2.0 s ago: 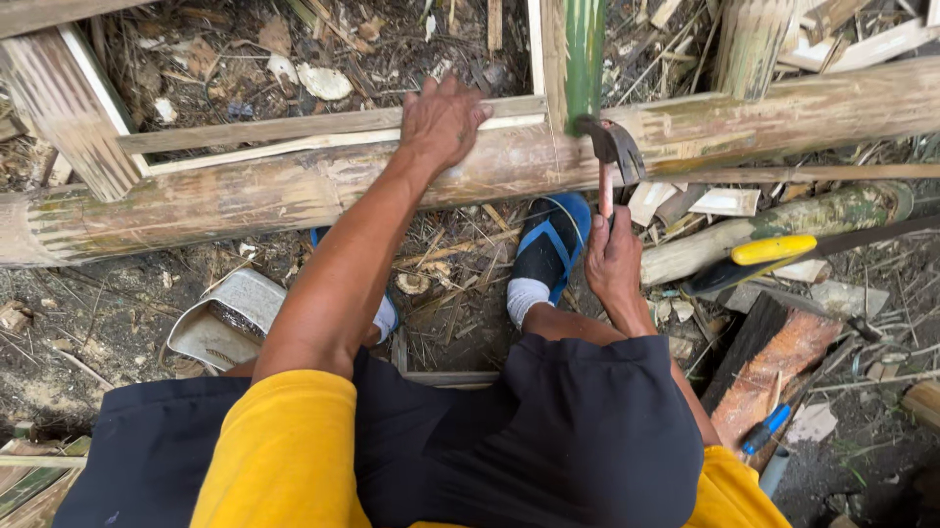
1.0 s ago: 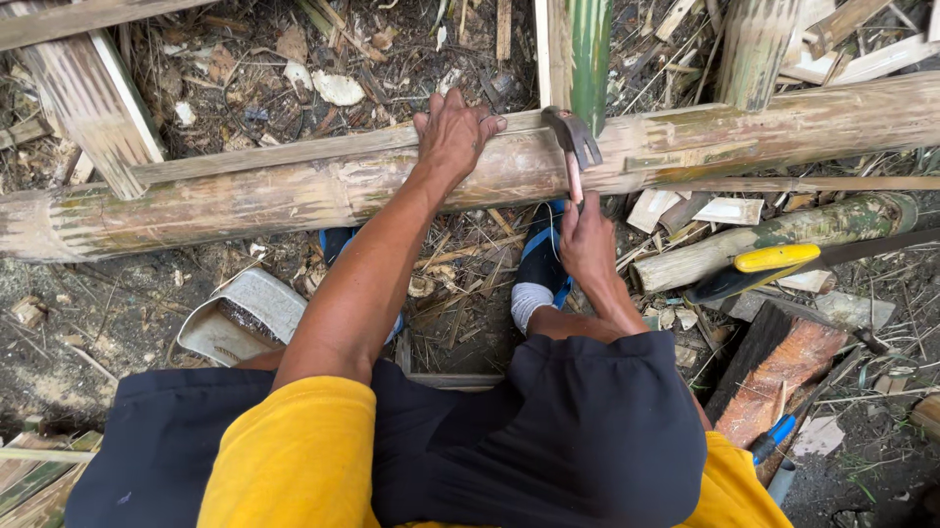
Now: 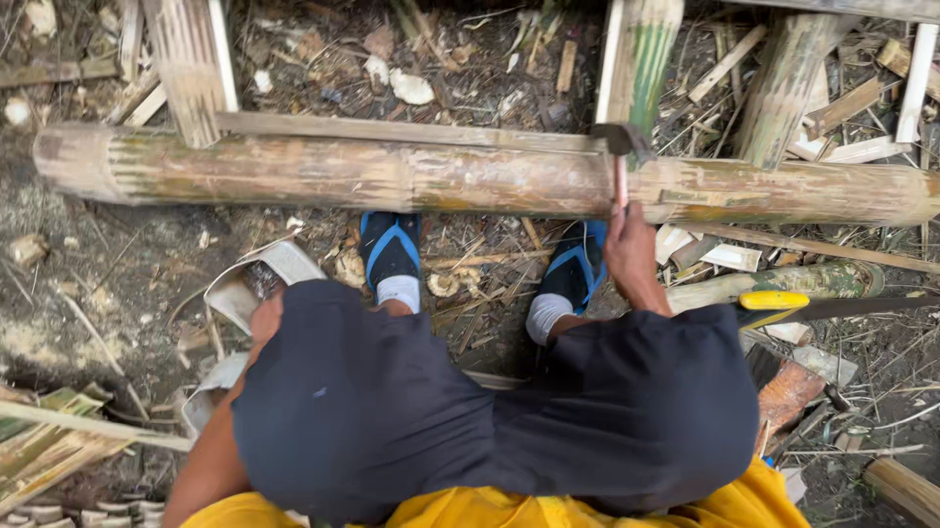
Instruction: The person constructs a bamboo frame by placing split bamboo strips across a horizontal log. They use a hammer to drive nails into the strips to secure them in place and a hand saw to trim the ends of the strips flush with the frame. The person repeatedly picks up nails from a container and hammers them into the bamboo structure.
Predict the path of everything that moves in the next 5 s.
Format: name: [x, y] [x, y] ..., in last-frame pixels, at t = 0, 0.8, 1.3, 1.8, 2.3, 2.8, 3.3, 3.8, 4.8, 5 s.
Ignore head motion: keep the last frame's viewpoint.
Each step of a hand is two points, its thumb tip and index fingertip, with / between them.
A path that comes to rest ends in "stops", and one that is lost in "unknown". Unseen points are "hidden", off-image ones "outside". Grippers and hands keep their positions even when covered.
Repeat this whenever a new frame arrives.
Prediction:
claw hammer: [621, 170] [340, 107] [285, 121] [226, 117] [238, 86] [206, 98] [240, 100] [220, 132] [340, 133] [335, 143]
left hand: [293, 302]/[285, 291] [156, 132]/[152, 122] [212, 103]/[206, 106] [210, 108]/[206, 104] [278, 145]/[243, 102] [278, 140]/[253, 104] [234, 246]/[230, 228] [292, 295]/[291, 291] [304, 117]/[307, 111] [304, 119]/[309, 110]
right hand: [616, 205]/[620, 215] [371, 134]/[388, 127] [310, 145]/[326, 146] [260, 149]/[271, 145] [262, 136]/[275, 137] [245, 145]/[251, 144] [244, 148]/[255, 144] [248, 168]/[259, 158] [360, 174]/[369, 164] [349, 171]/[361, 163]

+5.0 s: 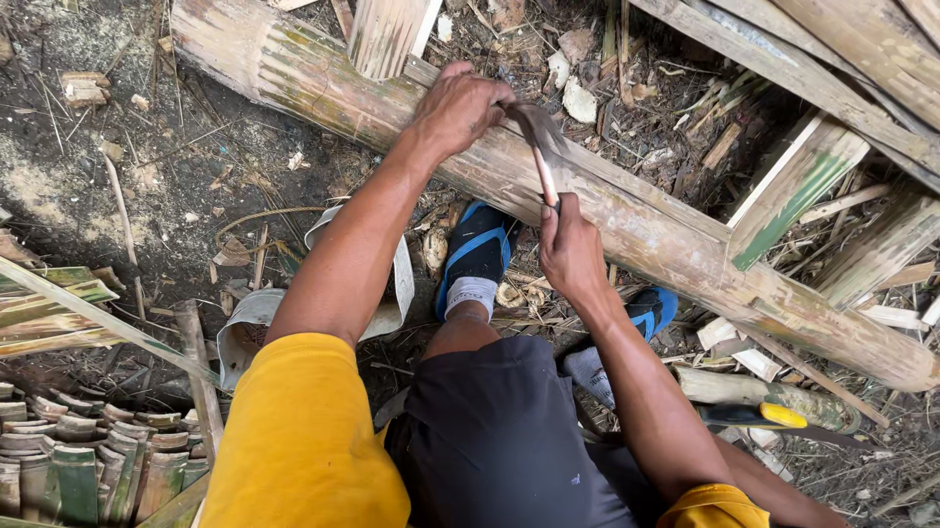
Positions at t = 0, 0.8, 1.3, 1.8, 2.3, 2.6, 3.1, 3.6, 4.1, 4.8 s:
claw hammer: [545, 169] [554, 133] [607, 228] [564, 177] [601, 203] [694, 262] [694, 287] [686, 279] [731, 302] [666, 274]
left hand: [503, 116]/[513, 109] [480, 110]/[478, 97] [473, 111]/[478, 97] [378, 183]/[375, 182] [357, 235]/[359, 236] [356, 250]/[346, 248] [670, 220]/[671, 215] [670, 234]/[669, 229] [649, 216]/[648, 199] [650, 218]/[640, 202]
right hand: [548, 204]/[557, 199] [558, 186]/[568, 185] [572, 201]/[579, 190] [568, 219]/[583, 220] [600, 253]/[601, 261] [685, 306]/[690, 309] [686, 330]/[685, 332] [685, 322]/[689, 328] [719, 342]/[706, 338] [671, 314]/[665, 313]

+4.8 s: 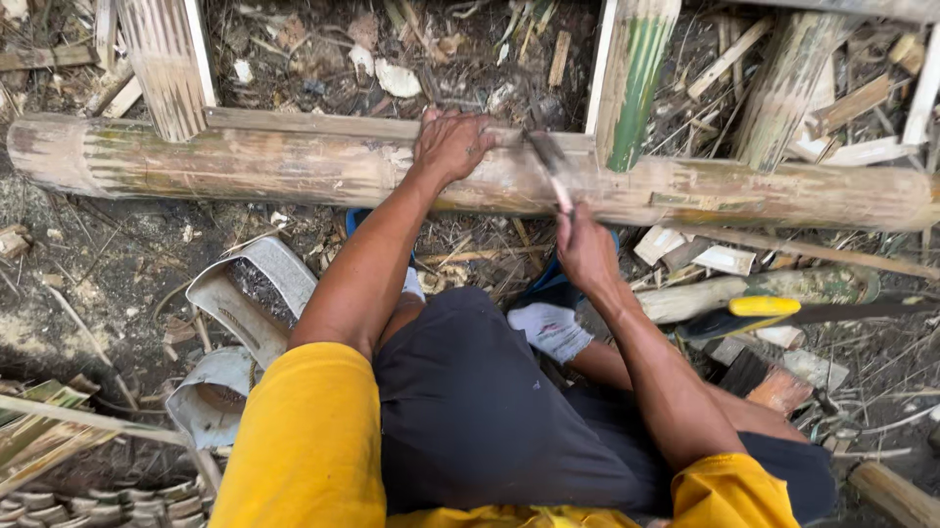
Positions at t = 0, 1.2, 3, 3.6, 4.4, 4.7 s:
claw hammer: [557, 182] [512, 250] [522, 237] stops
long split bamboo strip: hidden outside outside [524, 125] [526, 117] [602, 122]
left hand: [499, 137]/[492, 128] outside outside [466, 128]/[473, 97] [476, 122]/[475, 92] [598, 138]/[606, 100]
right hand: [568, 216]/[570, 218] [545, 259]/[551, 242] [581, 175]/[574, 165] [740, 136]/[726, 142] [684, 127]/[687, 134] [689, 125]/[690, 133]

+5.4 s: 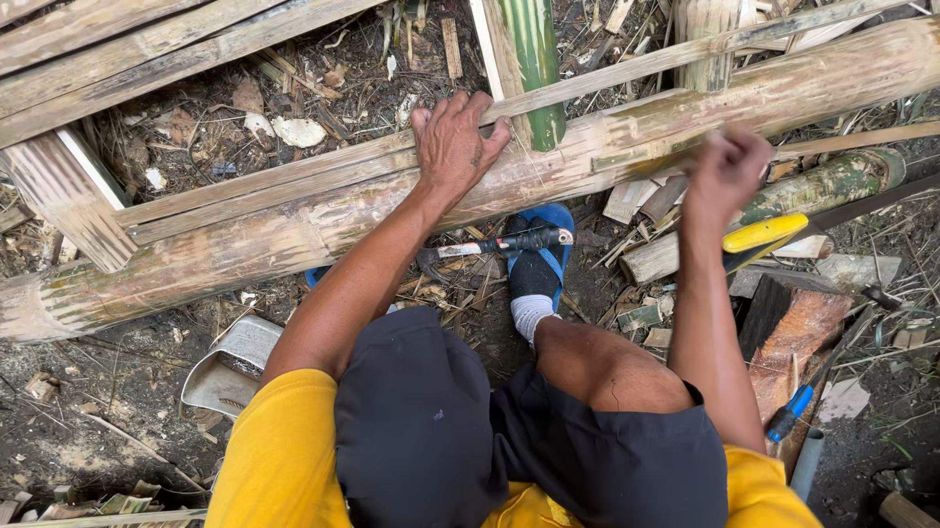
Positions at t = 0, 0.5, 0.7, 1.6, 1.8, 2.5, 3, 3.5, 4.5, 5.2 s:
yellow-handled hand saw: [822, 221] [811, 226] [848, 242] [656, 190] [647, 208] [638, 213] [646, 214] [644, 215] [630, 208] [643, 225]
long split bamboo strip: [521, 103] [518, 106] [525, 102] [516, 144] [513, 147] [496, 141] [484, 147] [473, 141] [456, 155] [381, 69]
left hand: [508, 126]/[487, 109] [505, 126]/[483, 111] [503, 126]/[480, 119] [645, 147]/[600, 153] [647, 146]/[600, 151] [635, 153]/[609, 138] [632, 158]/[603, 139] [623, 157]/[600, 138] [626, 157]/[601, 138] [587, 162]/[580, 153]
right hand: [709, 140]/[728, 132] [714, 244]/[740, 247] [746, 266]/[786, 270] [625, 335]/[632, 334] [620, 364]/[628, 358] [604, 357]/[605, 348] [615, 344]/[614, 337] [609, 354]/[613, 346] [595, 345]/[599, 340] [614, 369]/[611, 363]

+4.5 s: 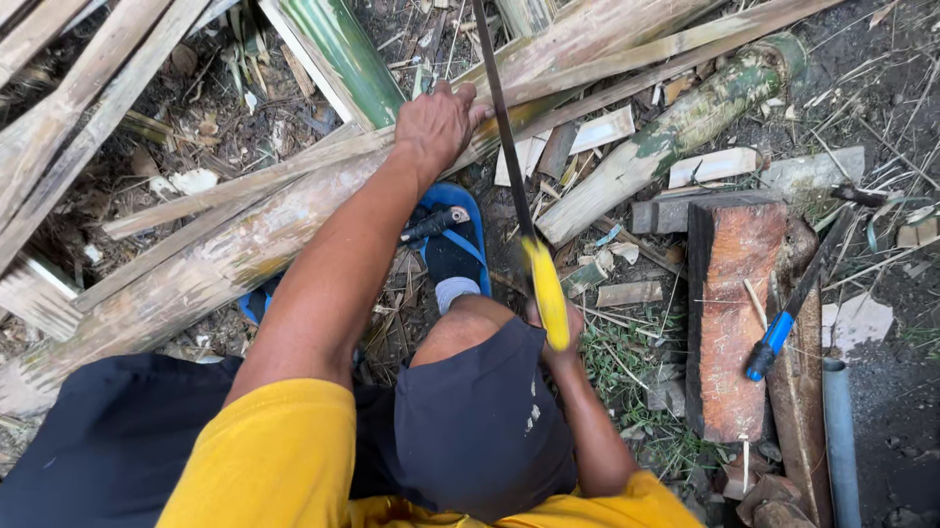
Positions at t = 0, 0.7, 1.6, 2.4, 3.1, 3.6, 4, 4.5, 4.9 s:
yellow-handled hand saw: [511, 158] [524, 171] [598, 154] stops
long split bamboo strip: [323, 158] [233, 105] [209, 216] [241, 216] [235, 220] [238, 216] [234, 223] stops
left hand: [488, 110]/[466, 100] [468, 129]/[463, 122] [315, 152]/[295, 106] [142, 251]/[155, 255] [152, 248]/[159, 254] [151, 251]/[162, 252] [157, 249]/[166, 255] [151, 258]/[153, 256] [186, 429]/[191, 428]
right hand: [537, 306]/[540, 300] [559, 326]/[556, 320] [417, 156]/[410, 130] [364, 140]/[355, 122] [344, 143]/[344, 127] [352, 139]/[348, 125] [339, 139]/[333, 122] [314, 119]/[318, 98] [351, 126]/[342, 105]

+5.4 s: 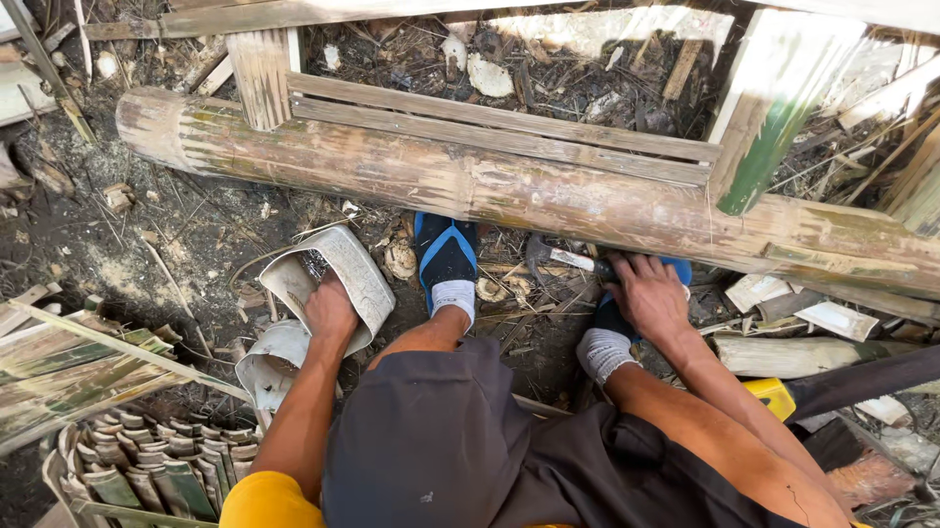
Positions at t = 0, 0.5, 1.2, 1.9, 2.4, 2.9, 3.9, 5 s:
claw hammer: [590, 265] [641, 298] [755, 230] [765, 204] [735, 202] [746, 160] [353, 81] [348, 70]
long split bamboo strip: [499, 119] [499, 119] [494, 108] [495, 108] [491, 91] stops
left hand: [350, 285]/[340, 285] [323, 286]/[317, 274] [727, 137]/[733, 130] [698, 117]/[748, 84] [313, 271]/[317, 268] [364, 275]/[352, 267] [289, 68]/[283, 67] [277, 61]/[280, 58]
right hand: [605, 286]/[609, 257] [670, 313]/[676, 296] [757, 275]/[762, 263] [763, 248]/[767, 242] [747, 249]/[757, 247] [767, 215]/[801, 212] [372, 121]/[382, 115] [365, 103]/[385, 102]

